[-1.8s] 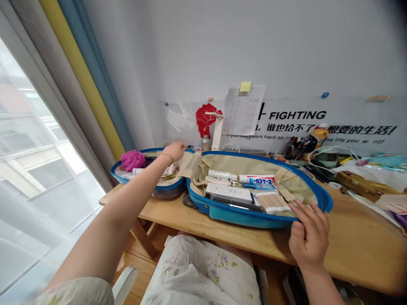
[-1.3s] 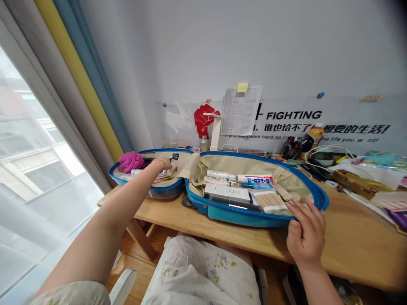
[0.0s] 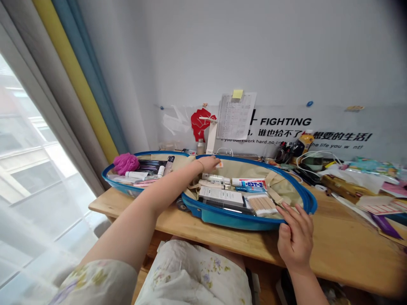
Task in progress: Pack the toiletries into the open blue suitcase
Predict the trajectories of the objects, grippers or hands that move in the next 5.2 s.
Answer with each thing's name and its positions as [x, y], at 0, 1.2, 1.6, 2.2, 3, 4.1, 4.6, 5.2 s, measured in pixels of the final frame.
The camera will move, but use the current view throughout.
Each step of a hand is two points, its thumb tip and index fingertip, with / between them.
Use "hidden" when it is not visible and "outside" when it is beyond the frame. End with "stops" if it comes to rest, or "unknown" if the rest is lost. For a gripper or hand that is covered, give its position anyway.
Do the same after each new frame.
small white and orange tube: [218, 165] [213, 173] stops
small white bottle: [161, 171] [161, 171] [161, 171] [161, 171] [161, 171] [161, 171] [163, 169] [215, 176]
small clear cosmetic bottle: [167, 169] hidden hidden hidden [237, 182] [227, 187] stops
left hand: [215, 168]/[218, 164] [175, 175]/[165, 176] unknown

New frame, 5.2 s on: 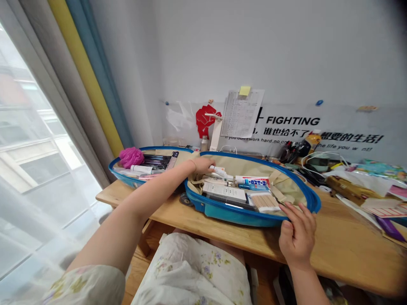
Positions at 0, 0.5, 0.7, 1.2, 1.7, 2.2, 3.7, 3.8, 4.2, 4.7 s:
white cosmetic tube: [141, 169] [141, 169] [141, 169] [141, 169] [141, 169] [141, 169] [141, 169] [141, 169] [147, 168] [173, 142]
left hand: [213, 171]/[213, 166] [211, 176]/[212, 175] [213, 172]/[213, 172] [156, 168]/[156, 168] [151, 175]/[156, 172] [152, 172]/[153, 171] [161, 155]/[167, 151] [148, 163]/[152, 161] [140, 169]/[144, 167] [166, 148]/[165, 141]

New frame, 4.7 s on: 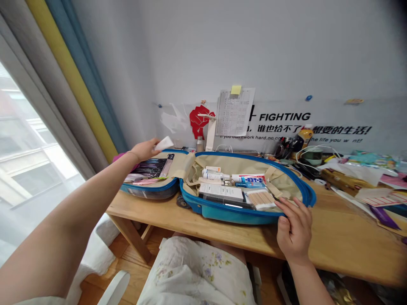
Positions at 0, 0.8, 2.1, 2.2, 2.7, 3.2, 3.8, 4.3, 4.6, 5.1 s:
white cosmetic tube: [162, 145] [212, 168] stops
slim green and pink packet: hidden [149, 181] [153, 180] [152, 179] [152, 177] [211, 173] [212, 189] stops
slim green and pink packet: hidden hidden hidden hidden hidden hidden hidden [153, 179] [154, 179] [195, 158]
left hand: [160, 151]/[159, 144] [206, 167]/[211, 165] [148, 182]/[154, 181] [148, 183]/[155, 180] [152, 178]/[153, 177] [208, 174]/[211, 172] [208, 167]/[211, 166] [152, 177]/[157, 175] [153, 182]/[157, 180] [193, 161]/[195, 157]

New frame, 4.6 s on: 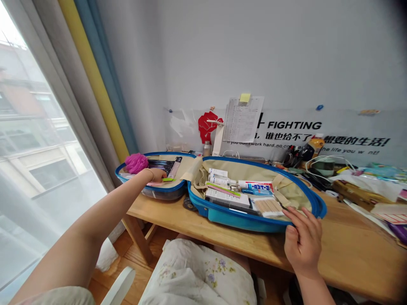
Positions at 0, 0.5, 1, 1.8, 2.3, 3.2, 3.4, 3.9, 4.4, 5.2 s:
round pink sponge: hidden hidden hidden hidden [158, 183] [158, 183] [158, 183] [158, 183] [158, 183] [191, 162]
slim green and pink packet: [163, 180] [204, 162] [228, 191] [221, 189] stops
slim green and pink packet: hidden hidden [163, 180] [161, 180] [160, 180] [213, 167] [225, 181] [228, 189] [222, 185] [222, 185]
left hand: [161, 183]/[165, 181] [202, 165]/[203, 161] [225, 193]/[226, 188] [191, 157]/[194, 158] [161, 182]/[165, 182] [208, 171]/[210, 164] [222, 184]/[224, 179] [222, 189]/[226, 185] [158, 184]/[165, 178] [183, 164]/[189, 156]

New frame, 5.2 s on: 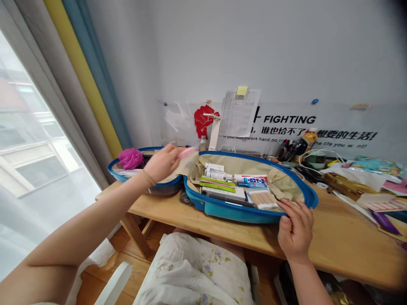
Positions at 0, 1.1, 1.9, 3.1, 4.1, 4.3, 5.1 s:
magenta bath pouf: [130, 158] [130, 158] [133, 157] [266, 175] [270, 176] stops
round pink sponge: [187, 155] [220, 194] stops
flat white packet: [130, 173] [130, 173] [130, 173] [130, 173] [142, 152] [144, 150] [248, 177]
left hand: [179, 158]/[185, 150] [216, 196]/[226, 187] [147, 153]/[138, 154] [255, 187]/[267, 174] unknown

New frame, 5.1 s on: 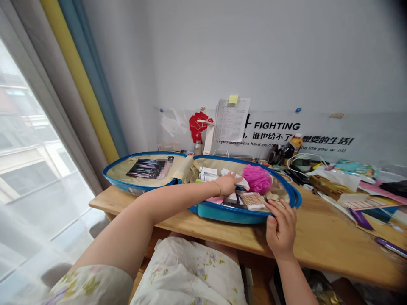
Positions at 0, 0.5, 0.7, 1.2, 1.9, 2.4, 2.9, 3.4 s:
pack of dark makeup brushes: [148, 168] [148, 168] [148, 168] [154, 168] [189, 158] [207, 181] stops
left hand: [235, 187]/[241, 178] [236, 177]/[237, 170] [195, 158]/[193, 150] [151, 180]/[157, 165] [176, 165]/[189, 158] [190, 182]/[209, 175] [212, 186]/[211, 176] [175, 176]/[177, 169]

